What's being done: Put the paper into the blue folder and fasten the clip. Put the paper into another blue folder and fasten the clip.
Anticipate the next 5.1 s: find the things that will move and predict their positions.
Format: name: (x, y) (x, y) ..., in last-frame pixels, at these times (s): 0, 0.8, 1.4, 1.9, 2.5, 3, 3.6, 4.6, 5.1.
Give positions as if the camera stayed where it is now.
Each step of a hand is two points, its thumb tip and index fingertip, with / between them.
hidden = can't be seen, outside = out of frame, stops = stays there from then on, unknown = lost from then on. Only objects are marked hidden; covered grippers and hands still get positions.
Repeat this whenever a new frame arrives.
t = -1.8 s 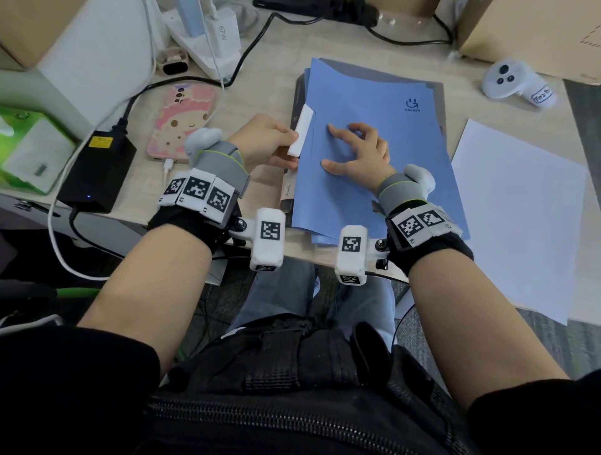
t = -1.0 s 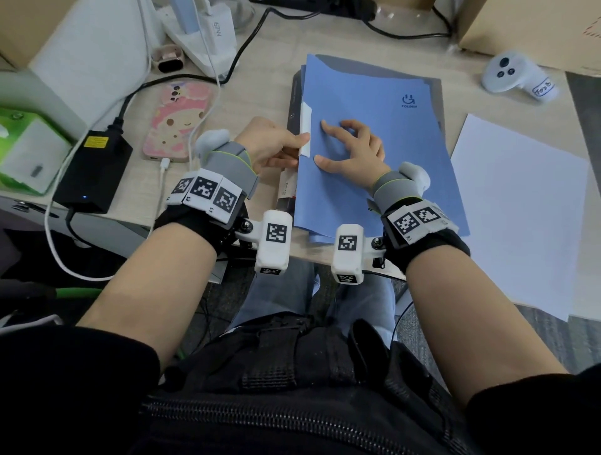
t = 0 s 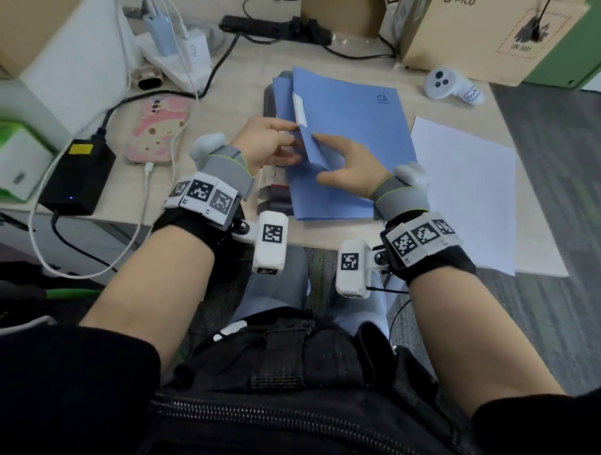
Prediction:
blue folder with white clip: (359, 131) (372, 134) (368, 111) (343, 125) (330, 69) stops
blue folder with white clip: (324, 199) (354, 200) (346, 147) (216, 99) (135, 50) (325, 142) (353, 146) stops
left hand: (291, 140)/(301, 131) (326, 164)/(311, 162) (322, 123)/(317, 132) (175, 95)/(175, 102) (88, 73)/(100, 65) (270, 134)/(274, 140) (256, 141)/(263, 139) (302, 137)/(315, 130) (335, 165)/(331, 143)
right hand: (312, 179)/(314, 138) (340, 161)/(338, 171) (360, 134)/(377, 145) (299, 176)/(299, 146) (265, 107)/(264, 118) (386, 152)/(398, 143) (421, 174)/(415, 159) (421, 165)/(423, 157) (414, 161)/(430, 142)

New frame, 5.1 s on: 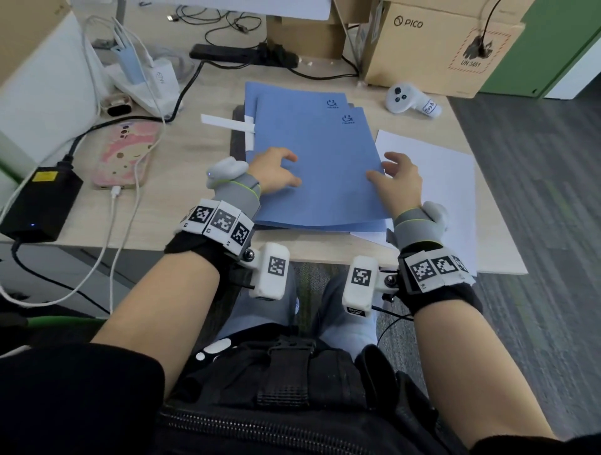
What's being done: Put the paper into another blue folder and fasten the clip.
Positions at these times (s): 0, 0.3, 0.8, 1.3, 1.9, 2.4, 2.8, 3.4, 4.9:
blue folder with white clip: (317, 161) (319, 155) (268, 137) (258, 137) (261, 141) (265, 135) stops
white sheet of paper: (434, 192) (434, 192) (434, 192) (434, 192) (434, 192) (434, 192) (418, 196) (428, 200) (504, 110)
left hand: (299, 180)/(295, 159) (334, 208)/(327, 148) (221, 98)/(228, 96) (144, 163)/(87, 151) (214, 156)/(232, 137) (317, 144)/(333, 130) (349, 172)/(346, 151) (395, 193)/(404, 181) (403, 116)/(408, 105)
right hand: (372, 172)/(387, 154) (379, 125)/(383, 113) (270, 155)/(264, 130) (248, 190)/(249, 166) (261, 183)/(255, 164) (361, 173)/(357, 159) (426, 229)/(478, 232) (462, 242)/(468, 242) (499, 169)/(499, 177)

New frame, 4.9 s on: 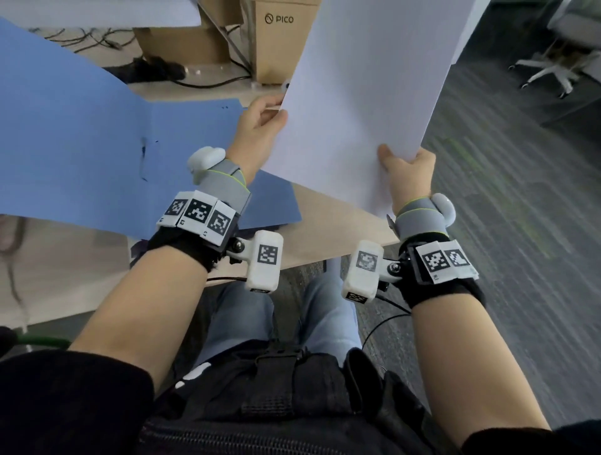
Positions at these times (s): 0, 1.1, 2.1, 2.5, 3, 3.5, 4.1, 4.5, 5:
blue folder with white clip: (150, 159) (115, 158) (96, 152) (96, 152) (96, 152) (63, 136) (61, 155) (95, 168) (219, 159)
white sheet of paper: (371, 94) (212, 153) (213, 162) (214, 161) (213, 170) (212, 167) (210, 167) (207, 167) (209, 230)
left hand: (283, 115)/(286, 104) outside (165, 199)/(165, 189) (171, 199)/(175, 183) (175, 204)/(175, 181) (123, 172)/(123, 149) outside outside/(35, 87) (179, 211)/(177, 188)
right hand: (379, 149)/(381, 156) (247, 166)/(259, 149) (248, 170)/(271, 150) (250, 167)/(275, 148) (248, 174)/(271, 143) (202, 211)/(190, 181) (199, 212)/(188, 185) (198, 211)/(188, 187) (214, 178)/(197, 167)

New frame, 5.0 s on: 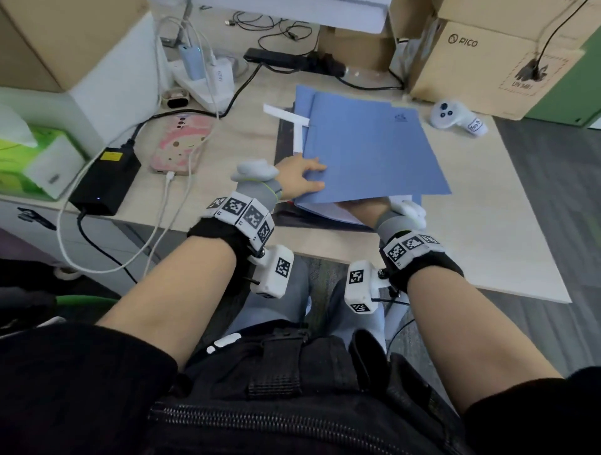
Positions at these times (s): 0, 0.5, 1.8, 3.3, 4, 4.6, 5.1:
blue folder with white clip: (371, 152) (366, 161) (360, 158) (366, 165) stops
white sheet of paper: (331, 212) (367, 218) hidden hidden hidden hidden hidden
left hand: (322, 186)/(324, 166) (321, 193)/(320, 167) (287, 121)/(290, 118) (278, 132)/(288, 141) (293, 144)/(303, 154) (275, 135)/(285, 147) (284, 136)/(294, 144)
right hand: (357, 168)/(344, 154) (385, 211)/(385, 200) (336, 172)/(339, 152) (326, 174)/(333, 150) (323, 172)/(332, 149) (323, 172)/(332, 149) (367, 166)/(414, 162)

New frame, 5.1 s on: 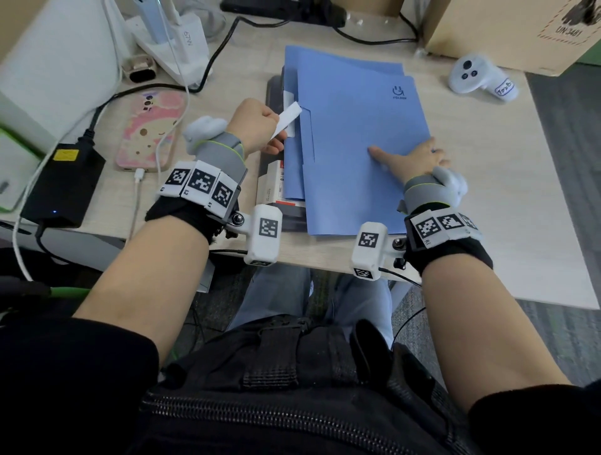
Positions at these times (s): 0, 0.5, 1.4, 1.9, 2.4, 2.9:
blue folder with white clip: (366, 148) (365, 151) (355, 149) (352, 147) (349, 143) (348, 143)
left hand: (270, 119)/(282, 128) (263, 115)/(278, 121) (272, 126)/(287, 127) (288, 99)/(317, 110) (288, 132)/(286, 129) (293, 131)/(290, 121)
right hand: (370, 151)/(427, 143) (409, 139)/(429, 153) (411, 144)/(418, 150) (408, 143)/(414, 147) (405, 150)/(420, 131) (394, 157)/(400, 144)

